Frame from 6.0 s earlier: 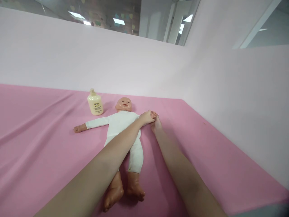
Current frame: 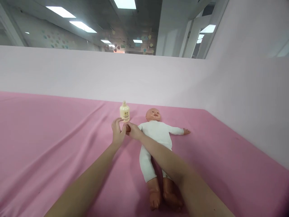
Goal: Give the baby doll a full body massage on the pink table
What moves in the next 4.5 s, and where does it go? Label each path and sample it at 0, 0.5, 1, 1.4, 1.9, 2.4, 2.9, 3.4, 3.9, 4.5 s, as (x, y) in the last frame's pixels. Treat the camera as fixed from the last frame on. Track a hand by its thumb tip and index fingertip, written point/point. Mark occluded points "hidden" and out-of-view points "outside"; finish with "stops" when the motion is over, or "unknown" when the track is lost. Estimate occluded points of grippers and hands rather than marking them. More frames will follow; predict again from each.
left hand: (125, 123)/(124, 119) (131, 127)/(129, 125) (131, 126)/(129, 125) (131, 125)/(131, 128) (130, 124)/(130, 128) (131, 129)/(131, 128) (128, 124)/(130, 126) (124, 122)/(130, 128) stops
right hand: (123, 130)/(123, 127) (126, 131)/(123, 127) (127, 132)/(125, 128) (127, 132)/(123, 129) (126, 131)/(125, 130) (127, 133)/(127, 132) (127, 132)/(123, 127) (124, 129)/(123, 129) stops

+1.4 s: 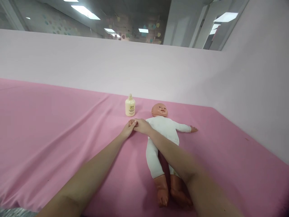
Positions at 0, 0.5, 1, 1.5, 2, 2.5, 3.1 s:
left hand: (137, 120)/(137, 123) (136, 119)/(136, 123) (138, 124)/(137, 123) (134, 119)/(136, 121) (131, 117)/(136, 123) stops
right hand: (133, 127)/(129, 124) (132, 126)/(131, 124) (133, 127)/(133, 127) (133, 127)/(129, 122) (131, 124)/(129, 123) (133, 121)/(129, 123) (131, 124)/(131, 124)

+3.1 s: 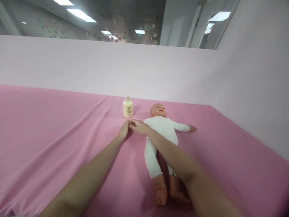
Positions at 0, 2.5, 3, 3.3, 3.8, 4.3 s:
left hand: (129, 118)/(134, 124) (135, 122)/(134, 123) (135, 122)/(134, 124) (135, 122)/(134, 124) (139, 128)/(136, 124) (139, 131)/(135, 126)

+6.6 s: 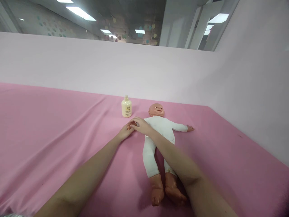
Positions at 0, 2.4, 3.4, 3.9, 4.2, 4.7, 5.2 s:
baby doll in white outfit: (159, 133) (159, 133) (159, 132) (158, 132) (159, 133) (164, 137) (162, 135)
left hand: (137, 125)/(138, 126) (136, 124)/(137, 126) (129, 119)/(127, 124) (125, 123)/(127, 124) (123, 125)/(127, 123) (149, 142)/(152, 136) (177, 196)/(181, 175)
right hand: (131, 124)/(129, 125) (130, 123)/(127, 123) (128, 133)/(126, 121) (145, 159)/(138, 155) (168, 181)/(149, 184) (166, 176)/(160, 165) (157, 192)/(149, 167)

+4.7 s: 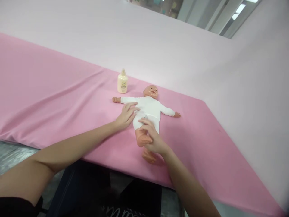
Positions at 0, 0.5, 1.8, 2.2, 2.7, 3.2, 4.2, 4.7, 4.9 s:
left hand: (135, 113)/(139, 109) (145, 152)/(153, 139) (140, 147)/(151, 133) (139, 148)/(152, 131) (139, 147)/(152, 131) (137, 145)/(152, 133) (139, 148)/(151, 130) (140, 147)/(149, 128) (139, 147)/(143, 135)
right hand: (142, 139)/(138, 130) (132, 149)/(130, 131) (135, 145)/(134, 134) (139, 141)/(134, 134) (138, 146)/(134, 133) (139, 144)/(136, 133) (138, 138)/(136, 135) (140, 137)/(139, 134) (140, 137)/(140, 133)

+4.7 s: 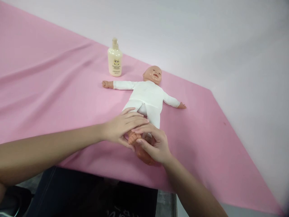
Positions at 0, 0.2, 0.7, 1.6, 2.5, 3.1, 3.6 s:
left hand: (136, 147)/(149, 124) (135, 148)/(142, 132) (131, 146)/(134, 136) (130, 144)/(134, 142) (134, 137)/(133, 138) (132, 134)/(131, 141) (135, 153)/(137, 140)
right hand: (137, 139)/(136, 134) (137, 138)/(137, 133) (136, 141)/(136, 137) (133, 143)/(136, 141) (132, 141)/(133, 132) (127, 148)/(129, 119) (129, 145)/(130, 121)

